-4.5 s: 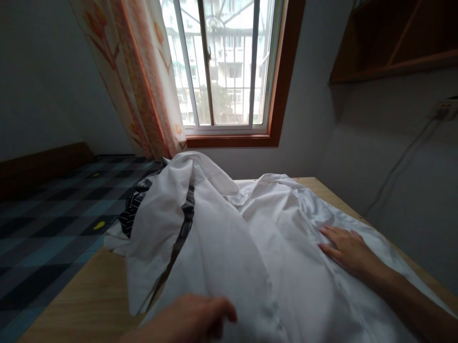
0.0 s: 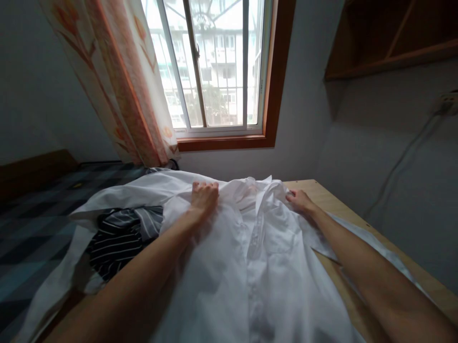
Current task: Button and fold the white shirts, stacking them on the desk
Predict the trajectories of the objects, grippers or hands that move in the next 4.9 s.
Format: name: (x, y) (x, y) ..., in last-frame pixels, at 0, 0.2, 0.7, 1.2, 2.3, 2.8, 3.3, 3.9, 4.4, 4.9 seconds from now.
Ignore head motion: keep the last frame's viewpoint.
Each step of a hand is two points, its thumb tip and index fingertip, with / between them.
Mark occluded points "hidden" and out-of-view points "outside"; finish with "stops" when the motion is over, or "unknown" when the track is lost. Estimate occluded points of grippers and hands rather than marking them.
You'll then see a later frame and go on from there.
white button-up shirt: (250, 259) (265, 252) (271, 263) (268, 256) (265, 253) (265, 256) (260, 255) (266, 262) (265, 256) (266, 254)
left hand: (218, 192)/(218, 188) (225, 191)/(226, 195) (243, 203)/(233, 195) (224, 172)/(222, 178) (225, 183)/(222, 178) (215, 186)/(210, 188) (242, 176)/(236, 172) outside/(266, 301) outside/(268, 318) unknown
right hand: (289, 194)/(288, 192) (334, 166)/(331, 165) (289, 192)/(297, 196) (292, 192)/(296, 189) (296, 186)/(298, 188) (301, 184)/(306, 185) (257, 180)/(264, 171) (311, 283)/(299, 251) (285, 220)/(284, 211) (253, 198)/(254, 196)

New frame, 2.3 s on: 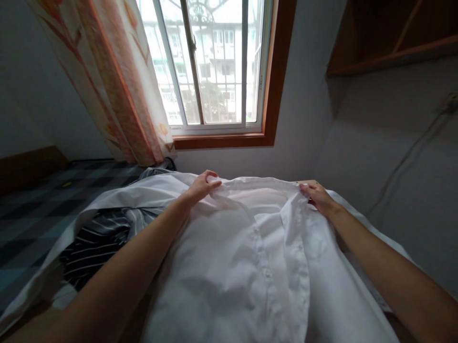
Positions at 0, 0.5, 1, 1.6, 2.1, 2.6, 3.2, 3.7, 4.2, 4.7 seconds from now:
white button-up shirt: (263, 262) (264, 265) (259, 262) (264, 273) (264, 267) (264, 261) (259, 253) (260, 254) stops
left hand: (221, 185)/(218, 180) (210, 189)/(205, 191) (239, 177)/(233, 172) outside/(265, 321) outside/(267, 339) unknown
right hand: (297, 189)/(299, 191) (302, 186)/(307, 187) (256, 182)/(263, 171) (314, 295)/(300, 260) (286, 226)/(285, 216) (251, 200)/(252, 198) (264, 194)/(265, 188) (256, 196)/(258, 189) (257, 195)/(260, 189) (255, 197)/(257, 193)

